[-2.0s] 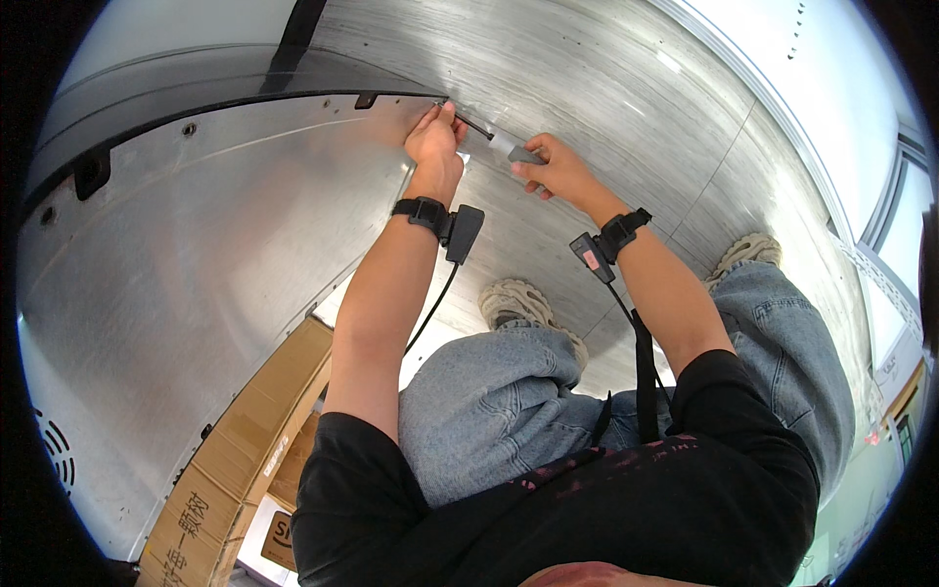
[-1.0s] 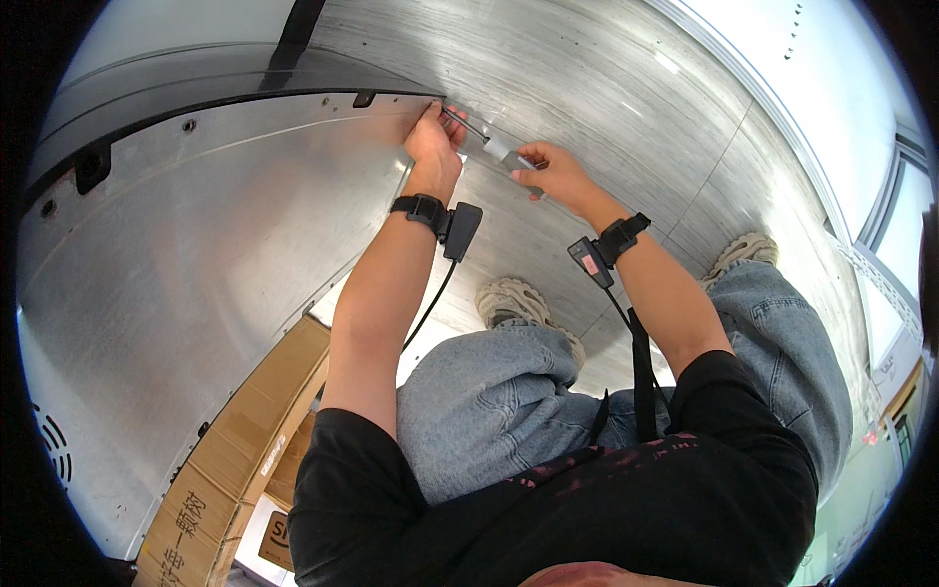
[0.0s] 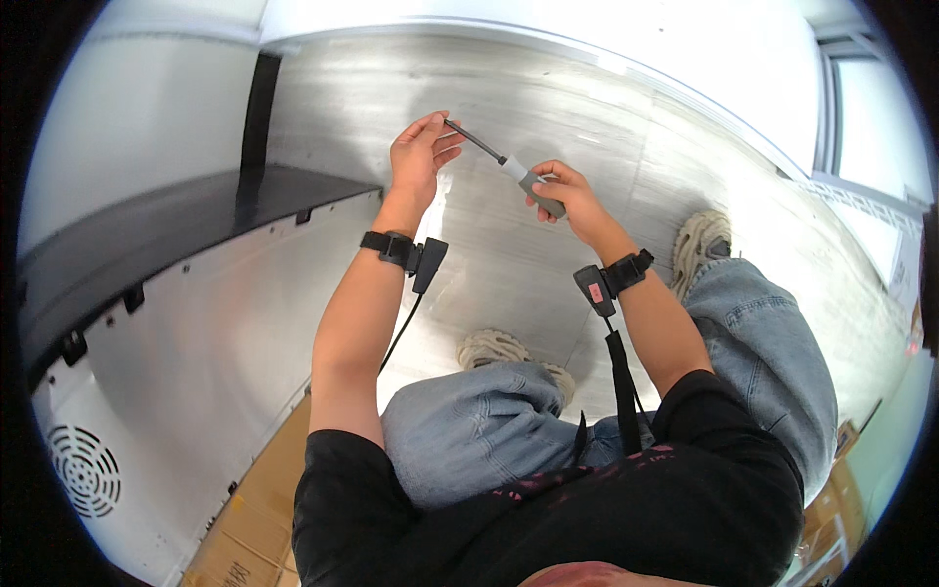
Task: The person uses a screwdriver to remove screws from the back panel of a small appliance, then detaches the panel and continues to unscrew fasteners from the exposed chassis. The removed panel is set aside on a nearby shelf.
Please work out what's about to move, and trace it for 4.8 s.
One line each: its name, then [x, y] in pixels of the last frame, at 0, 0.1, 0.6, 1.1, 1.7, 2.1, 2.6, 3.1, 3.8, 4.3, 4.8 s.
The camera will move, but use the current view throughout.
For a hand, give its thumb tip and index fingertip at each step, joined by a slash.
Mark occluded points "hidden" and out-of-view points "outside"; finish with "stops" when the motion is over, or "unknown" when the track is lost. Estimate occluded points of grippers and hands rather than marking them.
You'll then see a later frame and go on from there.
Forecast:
screwdriver with gray and white handle: [514, 169] [546, 160] [639, 165] [628, 168] [610, 150] [546, 150] [524, 387] outside [199, 539] stops
small metal screw: [445, 119] [488, 99] [579, 71] [648, 58] [653, 64] hidden hidden hidden hidden hidden hidden
left hand: [439, 116]/[449, 114] [479, 94]/[486, 94] [622, 46]/[619, 47] [636, 60]/[631, 52] [587, 63]/[588, 57] [464, 62]/[472, 48] [262, 380]/[255, 304] [117, 517]/[94, 478] [85, 373]/[78, 340] [91, 367]/[83, 318] [86, 396]/[83, 339]
right hand: [538, 184]/[533, 179] [570, 177]/[563, 172] [650, 184]/[644, 178] [640, 187]/[633, 181] [625, 172]/[617, 168] [582, 179]/[565, 165] [624, 398]/[571, 338] outside outside/[230, 546] outside/[237, 542] [278, 568]/[223, 550]

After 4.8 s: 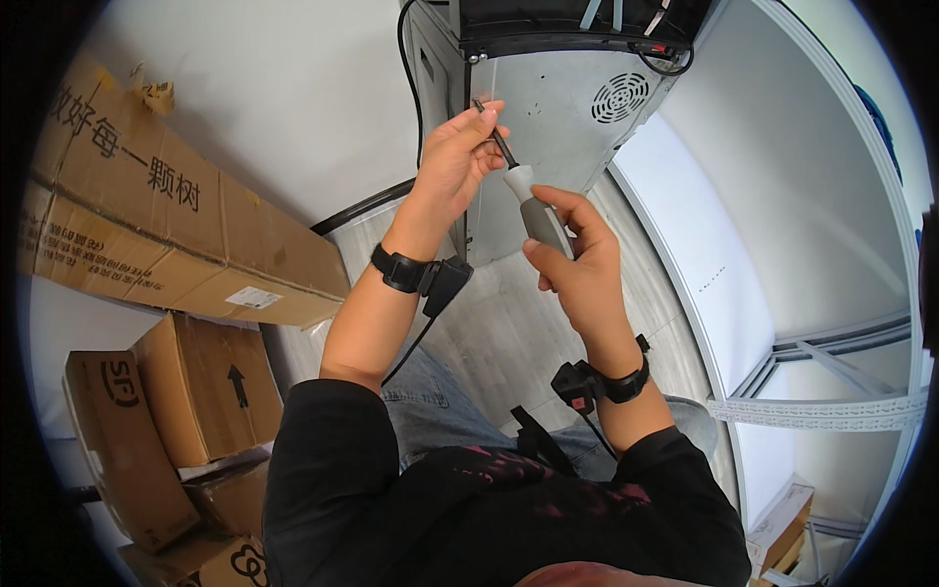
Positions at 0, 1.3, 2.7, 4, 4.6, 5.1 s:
screwdriver with gray and white handle: [519, 182] [517, 199] [512, 204] [521, 203] [525, 205] [559, 222]
small metal screw: [475, 101] [475, 101] [483, 100] [483, 99] [479, 99] [490, 130]
left hand: [485, 108]/[503, 107] [491, 112]/[505, 109] [493, 111]/[509, 111] [498, 113]/[510, 113] [483, 103]/[510, 113] [502, 125]/[521, 118]
right hand: [530, 244]/[539, 192] [529, 251]/[526, 212] [521, 246]/[511, 229] [518, 258]/[529, 218] [524, 261]/[539, 217] [578, 268]/[576, 231]

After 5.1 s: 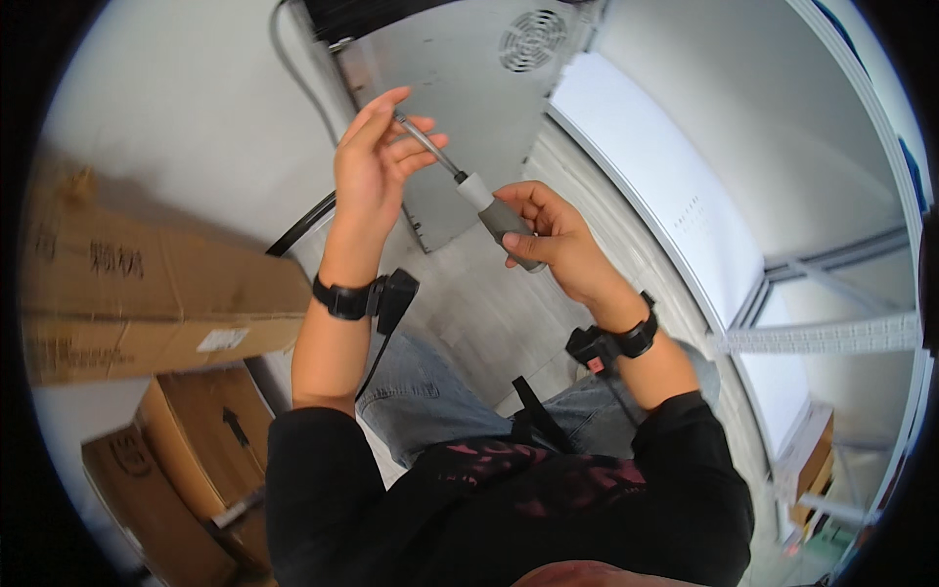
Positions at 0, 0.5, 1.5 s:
screwdriver with gray and white handle: [475, 192] [664, 209] [686, 219]
small metal screw: [396, 113] [596, 156] hidden
left hand: [386, 107]/[412, 93] [610, 152]/[617, 155] [665, 170]/[666, 169]
right hand: [507, 238]/[499, 198] [693, 228]/[675, 216] [691, 226]/[686, 226]

